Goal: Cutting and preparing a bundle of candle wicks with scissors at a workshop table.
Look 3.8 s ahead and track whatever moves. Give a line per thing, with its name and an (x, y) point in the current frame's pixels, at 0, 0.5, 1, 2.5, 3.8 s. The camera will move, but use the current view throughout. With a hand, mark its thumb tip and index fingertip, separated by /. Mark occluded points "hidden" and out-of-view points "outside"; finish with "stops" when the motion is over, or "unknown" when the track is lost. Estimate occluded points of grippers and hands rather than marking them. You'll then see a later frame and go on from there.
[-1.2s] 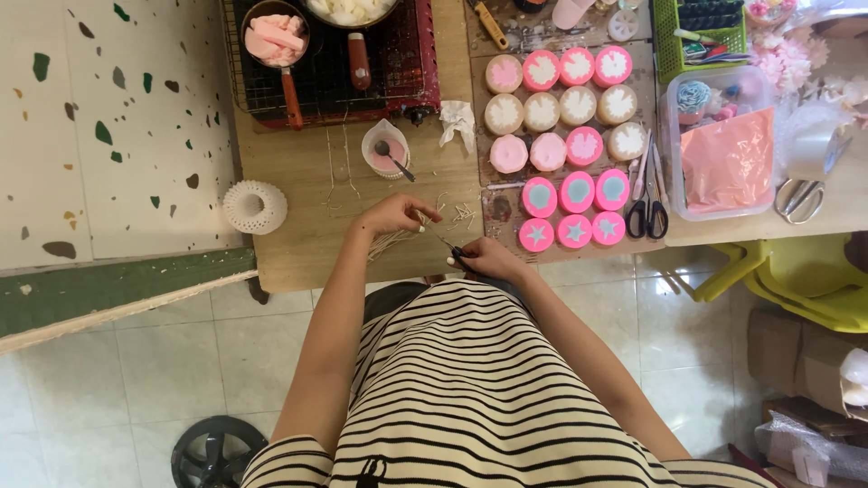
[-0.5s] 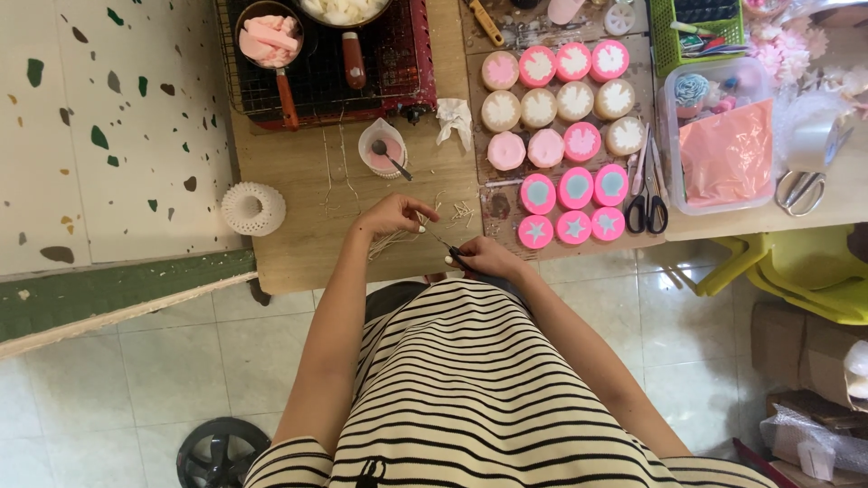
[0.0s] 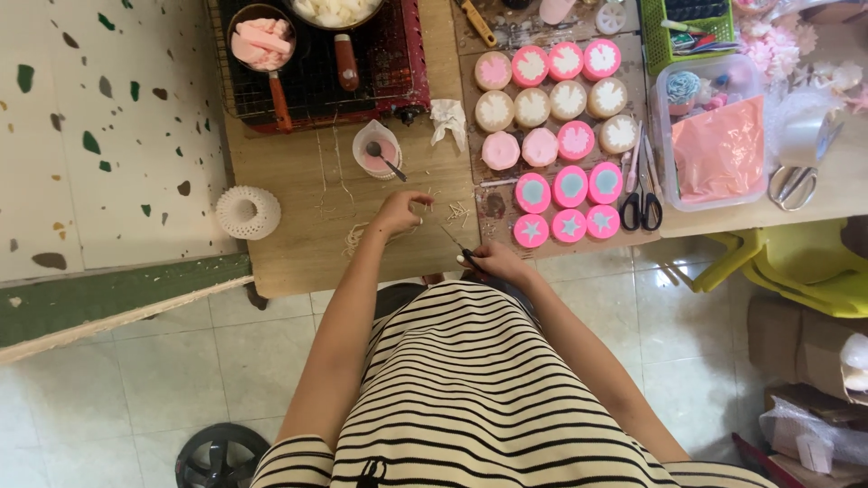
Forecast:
small black-handled scissors: (464, 251) (477, 256) (451, 247) (462, 250) (439, 255)
bundle of cream candle wicks: (361, 235) (361, 235) (361, 235) (382, 228) (340, 237)
left hand: (417, 222)/(431, 201) (421, 216)/(418, 195) (435, 218)/(433, 193) (442, 226)/(442, 222) (425, 251)/(428, 256)
right hand: (459, 260)/(475, 275) (472, 266)/(482, 275) (446, 260)/(458, 266) (456, 257)/(475, 277) (435, 262)/(441, 256)

